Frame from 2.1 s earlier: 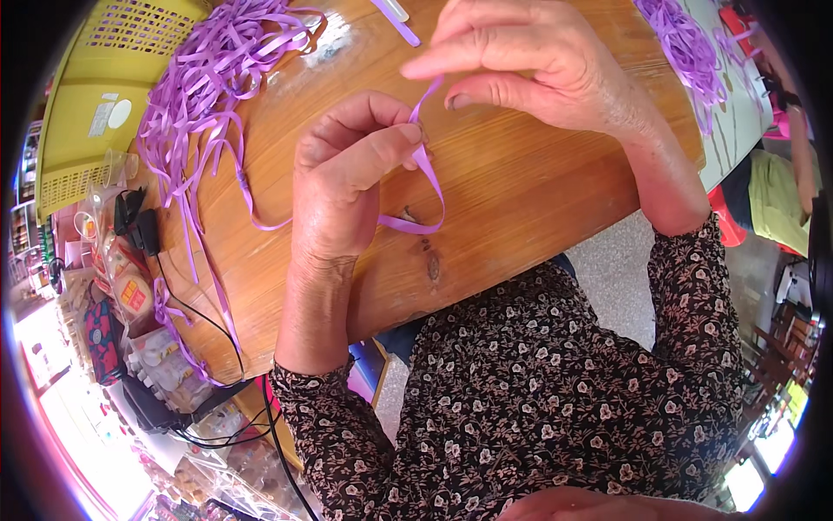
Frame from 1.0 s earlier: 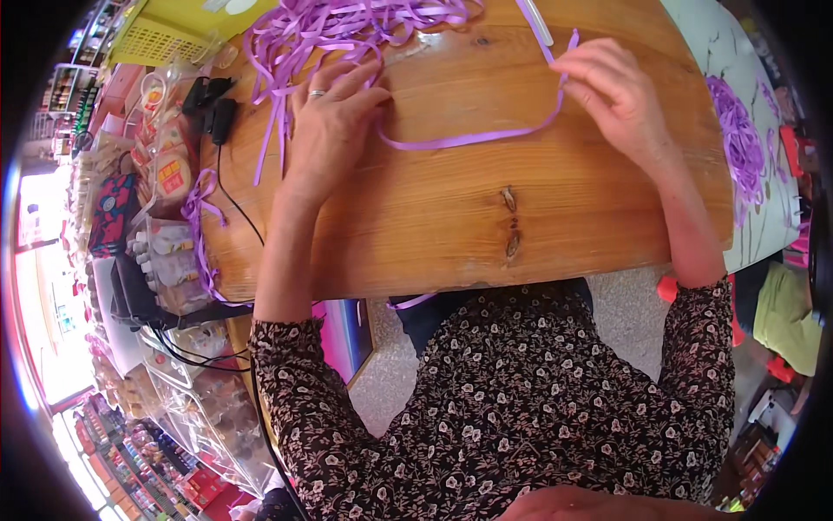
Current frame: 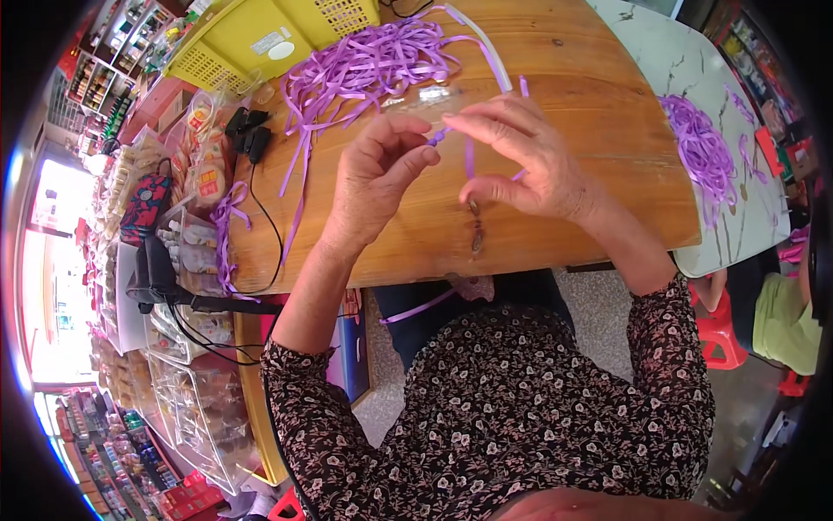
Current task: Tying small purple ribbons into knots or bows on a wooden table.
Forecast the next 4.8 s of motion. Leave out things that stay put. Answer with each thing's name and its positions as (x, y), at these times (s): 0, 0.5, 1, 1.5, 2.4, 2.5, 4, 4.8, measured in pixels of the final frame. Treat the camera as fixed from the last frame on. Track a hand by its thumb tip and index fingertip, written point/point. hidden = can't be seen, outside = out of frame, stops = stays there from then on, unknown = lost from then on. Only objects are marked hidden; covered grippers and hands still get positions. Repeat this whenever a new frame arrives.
purple ribbon: (469, 154) (459, 249) (601, 199) (586, 164) (557, 193) (549, 195) (490, 215) (485, 208)
left hand: (432, 151)/(427, 134) (491, 202)/(489, 187) (465, 227)/(458, 222) (288, 209)/(284, 201) (194, 206)/(210, 191) (206, 198)/(226, 184) (465, 151)/(473, 153) (457, 149)/(459, 141)
right hand: (470, 180)/(452, 119) (512, 192)/(505, 172) (680, 192)/(687, 185) (735, 187)/(738, 178) (756, 178)/(753, 159) (758, 177)/(755, 158) (481, 157)/(468, 133) (473, 148)/(466, 130)

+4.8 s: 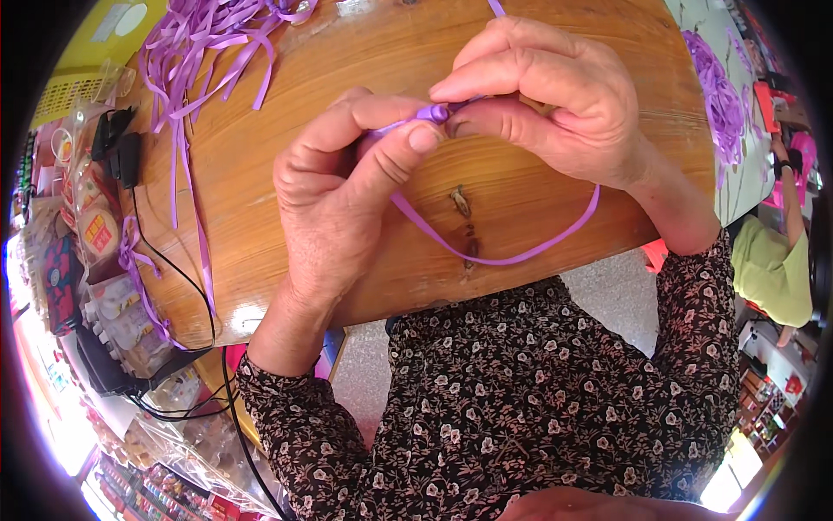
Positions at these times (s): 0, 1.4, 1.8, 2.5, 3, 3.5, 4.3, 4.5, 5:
purple ribbon: (501, 260) (501, 252) (497, 258) (491, 247) (490, 259) (486, 273) (493, 254) (488, 257) (495, 253)
left hand: (432, 133)/(434, 115) (421, 140)/(420, 117) (419, 144)/(423, 122) (423, 150)/(427, 123) (430, 154)/(434, 131) (439, 163)/(445, 138) (416, 137)/(420, 119) (412, 121)/(407, 110) (423, 136)/(426, 112)
right hand: (461, 124)/(449, 94) (473, 125)/(456, 99) (476, 129)/(459, 105) (471, 136)/(456, 113) (466, 141)/(456, 118) (465, 151)/(452, 117) (470, 127)/(449, 91) (468, 123)/(440, 72) (478, 115)/(458, 79)

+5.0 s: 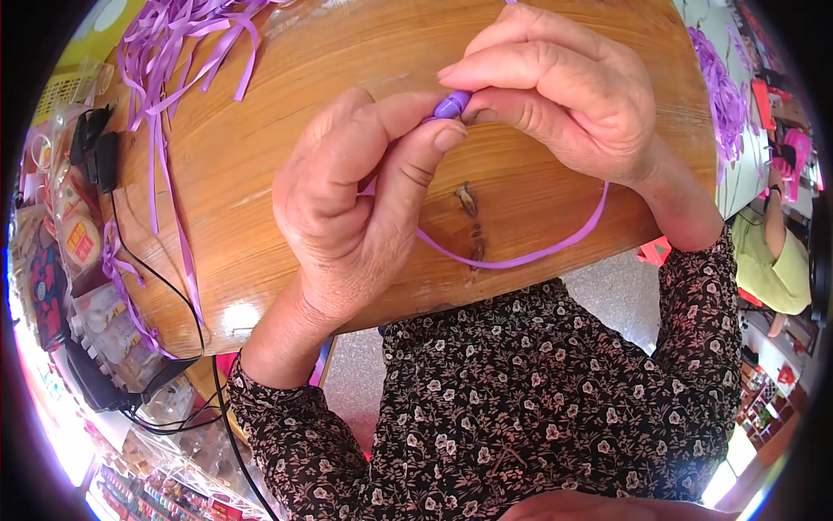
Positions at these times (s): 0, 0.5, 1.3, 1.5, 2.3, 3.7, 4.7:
purple ribbon: (514, 262) (517, 253) (509, 300) (508, 303) (510, 295) (516, 303) (760, 170)
left hand: (430, 128)/(434, 100) (438, 151)/(446, 119) (428, 112)/(430, 100) (442, 128)/(454, 111) (447, 121)/(441, 104) (455, 142)/(434, 117) (351, 94)/(360, 82)
right hand: (498, 105)/(477, 63) (482, 157)/(479, 130) (470, 91)/(467, 70) (473, 93)/(471, 72) (488, 113)/(480, 97) (482, 79)/(473, 116) unknown

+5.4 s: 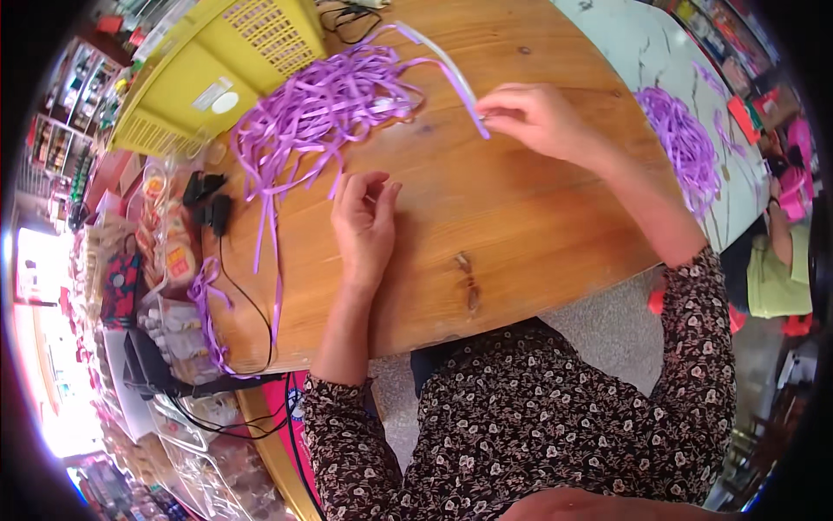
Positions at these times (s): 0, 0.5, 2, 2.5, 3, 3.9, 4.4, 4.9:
purple ribbon: hidden hidden (432, 171) (385, 214) (378, 212) (381, 200) stops
left hand: (392, 184)/(384, 181) (417, 189)/(410, 188) (346, 204)/(344, 198) (497, 172)/(497, 161) (466, 163)/(458, 137) (464, 174)/(466, 176) (463, 172)/(467, 174) (474, 173)/(473, 173)
right hand: (491, 119)/(483, 108) (346, 76)/(363, 71) (529, 146)/(522, 144) (508, 168)/(507, 149) (496, 168)/(489, 154) (507, 151)/(493, 131) (500, 175)/(488, 161) (505, 190)/(488, 184)

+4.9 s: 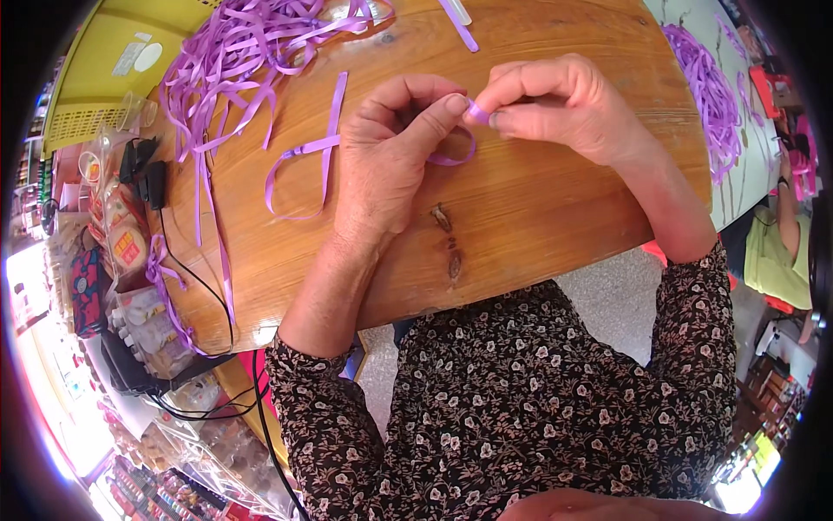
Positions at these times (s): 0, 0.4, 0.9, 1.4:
right hand: (501, 124)/(478, 115) (522, 98)/(478, 74) (488, 106)/(463, 85) (489, 121)/(469, 76)

